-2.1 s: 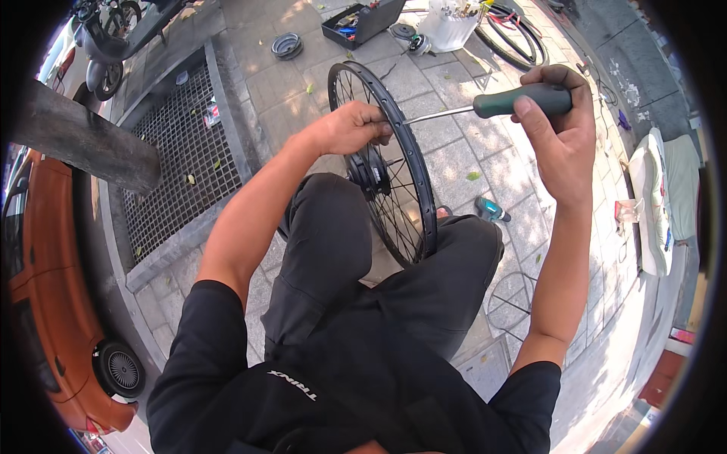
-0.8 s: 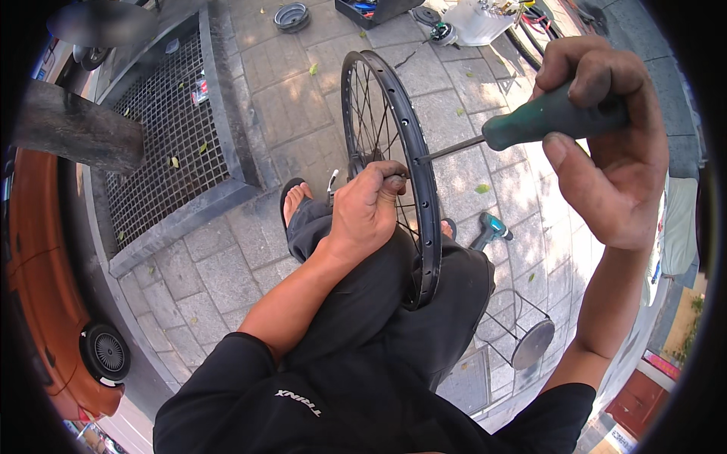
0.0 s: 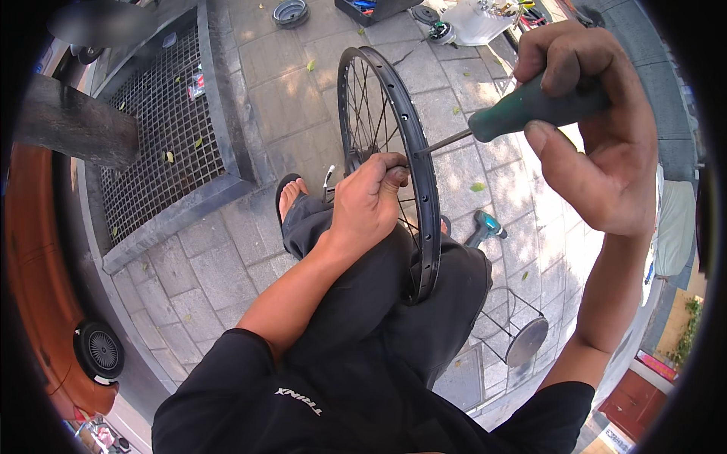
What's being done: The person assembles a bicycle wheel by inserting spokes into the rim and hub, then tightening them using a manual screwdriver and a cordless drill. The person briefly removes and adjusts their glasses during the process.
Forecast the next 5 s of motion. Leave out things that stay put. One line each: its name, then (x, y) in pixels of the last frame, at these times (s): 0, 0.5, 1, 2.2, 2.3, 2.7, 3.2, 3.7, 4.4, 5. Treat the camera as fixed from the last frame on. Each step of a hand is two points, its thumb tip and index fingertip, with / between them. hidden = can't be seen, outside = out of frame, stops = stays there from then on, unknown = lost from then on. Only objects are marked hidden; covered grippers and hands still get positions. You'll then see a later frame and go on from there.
green-handled screwdriver: (511, 115) (524, 114) (520, 100) (516, 95) (517, 94) (515, 90) (514, 88) (531, 97) (523, 109) (525, 97)
left hand: (399, 171)/(403, 165) (401, 173)/(417, 157) (403, 165)/(414, 152) (406, 163)/(414, 152) (406, 163)/(416, 151) (398, 164)/(417, 138) (403, 162)/(421, 138) (413, 154)/(418, 143) (419, 153)/(423, 141) (417, 150)/(417, 143)
right hand: (544, 144)/(555, 84) (572, 126)/(589, 75) (571, 98)/(572, 42) (568, 93)/(565, 34) (569, 90)/(565, 31) (565, 82)/(561, 27) (558, 75)/(556, 20) (558, 51)/(567, 29) (557, 57)/(554, 31) (549, 53)/(546, 15)

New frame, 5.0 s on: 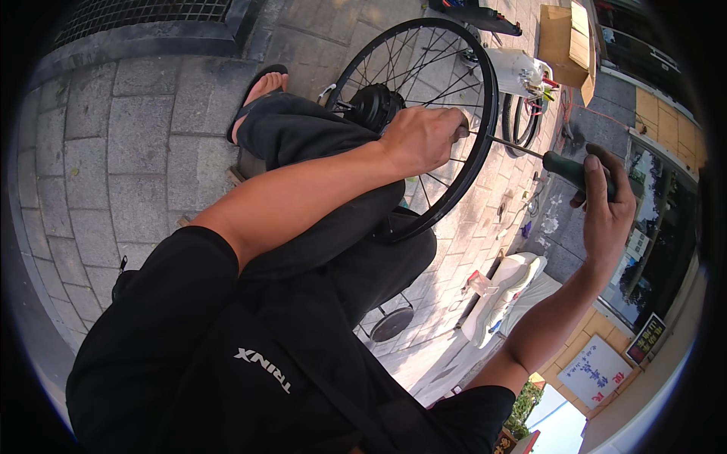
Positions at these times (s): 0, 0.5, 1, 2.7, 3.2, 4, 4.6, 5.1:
green-handled screwdriver: (554, 163) (555, 164) (556, 166) (555, 175) (556, 174) (553, 169) (480, 196) (487, 222)
left hand: (450, 130)/(455, 126) (454, 132)/(457, 127) (453, 129)/(459, 127) (467, 140)/(474, 131) (473, 143)/(478, 133) (473, 140)/(475, 134) (477, 133)/(477, 130) (453, 114)/(455, 111)
right hand: (588, 163)/(595, 146) (598, 171)/(606, 147) (587, 170)/(597, 154) (590, 177)/(595, 164) (592, 179)/(600, 163) (587, 168)/(599, 165) (462, 181)/(477, 185) (482, 167)/(483, 179)

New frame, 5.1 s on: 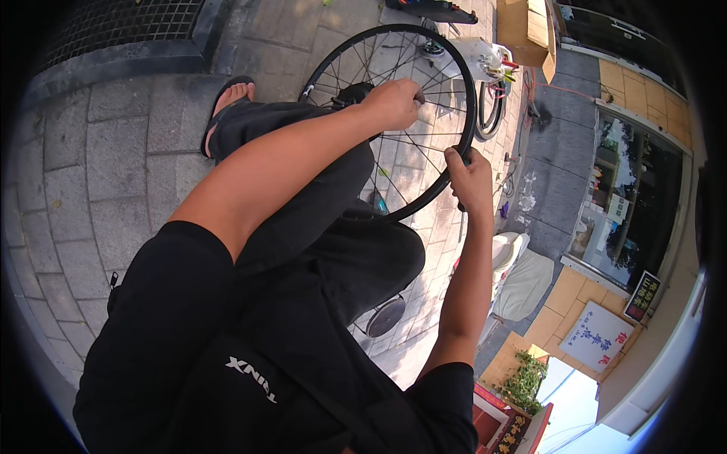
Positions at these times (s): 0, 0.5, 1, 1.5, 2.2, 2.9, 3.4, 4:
black spoked bicycle wheel with hub motor: (389, 120) (391, 127) (386, 131) (367, 131) (372, 76) (387, 67) (362, 66) (360, 60)
green-handled screwdriver: (462, 202) (465, 204) (450, 183) (431, 157) (343, 159) (292, 162) (305, 178) (305, 178)
left hand: (417, 104)/(418, 101) (408, 104)/(406, 101) (422, 85)/(416, 75) (452, 104)/(428, 88) (427, 7)/(411, 19) (436, 10)/(425, 23) outside/(425, 3) outside
right hand: (450, 150)/(453, 161) (456, 154)/(456, 167) (447, 137)/(445, 150) (443, 117)/(436, 113) (277, 158)/(281, 158) (295, 132)/(296, 133) (273, 154)/(275, 152) (250, 148)/(256, 145)

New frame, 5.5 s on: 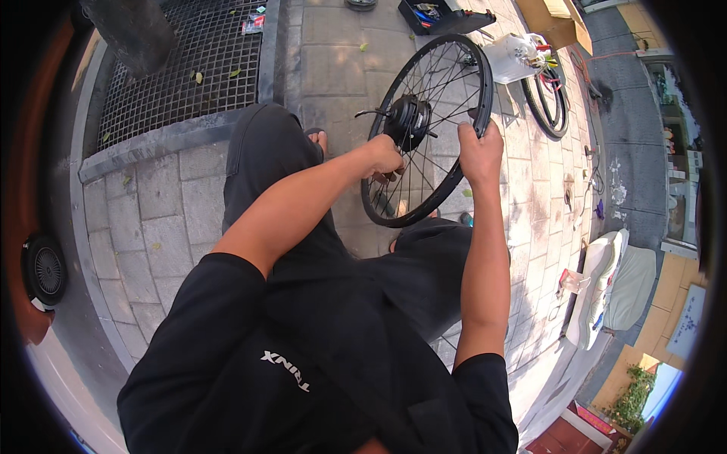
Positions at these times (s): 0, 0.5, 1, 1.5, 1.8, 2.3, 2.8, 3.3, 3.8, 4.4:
black spoked bicycle wheel with hub motor: (427, 129) (429, 132) (440, 123) (433, 113) stops
left hand: (407, 160)/(402, 167) (443, 79)/(446, 89) (463, 89)/(456, 97) (463, 85)/(456, 97) (460, 88)/(452, 94) (450, 90)/(449, 100) (444, 93)/(444, 105) (430, 96)/(420, 104) (445, 119)/(448, 117) (462, 117)/(466, 123)
right hand: (465, 124)/(472, 118) (470, 124)/(475, 118) (472, 121)/(475, 115) (457, 121)/(465, 122) (460, 114)/(464, 119) (454, 116)/(459, 111) (452, 116)/(455, 111) (461, 110)/(462, 115) (471, 110)/(466, 116) (472, 110)/(470, 113)

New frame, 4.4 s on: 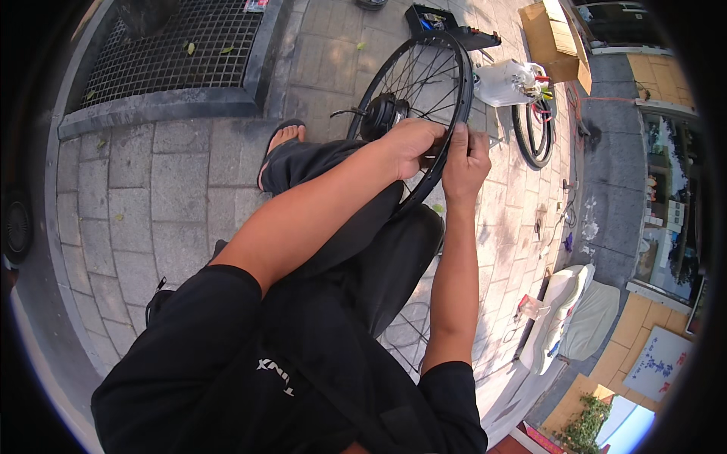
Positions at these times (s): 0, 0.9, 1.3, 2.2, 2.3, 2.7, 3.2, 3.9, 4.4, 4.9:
small silver spoke nipple: hidden hidden hidden hidden hidden hidden (450, 172) (436, 159) (436, 156) (441, 154)
left hand: (446, 132)/(448, 138) (414, 149)/(422, 137) (425, 154)/(428, 141) (426, 154)/(427, 144) (425, 153)/(428, 145) (417, 148)/(429, 143) (406, 141)/(434, 143) (411, 142)/(420, 139) (413, 150)/(426, 147) (411, 164)/(420, 157)
right hand: (458, 126)/(455, 128) (462, 119)/(456, 123) (463, 122)/(457, 129) (470, 190)/(463, 180) (467, 191)/(461, 183) (462, 190)/(456, 180) (455, 176)/(450, 166) (436, 170)/(442, 162) (437, 168)/(443, 156) (444, 165)/(449, 158)

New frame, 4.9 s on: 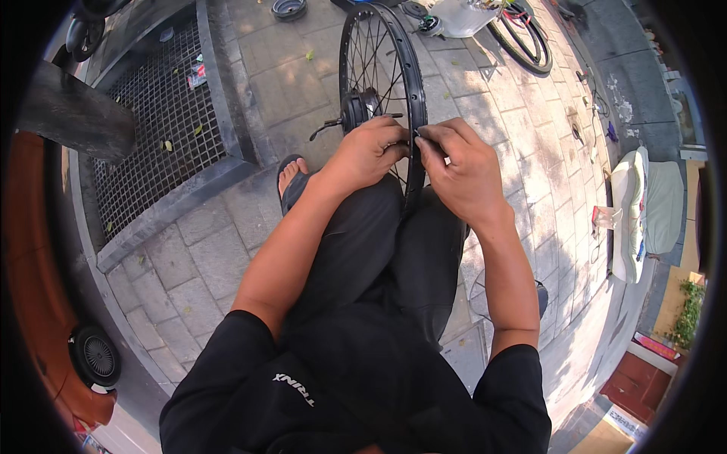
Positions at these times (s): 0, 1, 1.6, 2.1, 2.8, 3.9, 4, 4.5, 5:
left hand: (402, 151)/(407, 140) (400, 147)/(405, 124) (399, 147)/(404, 124) (400, 148)/(405, 122) (400, 148)/(406, 123) stops

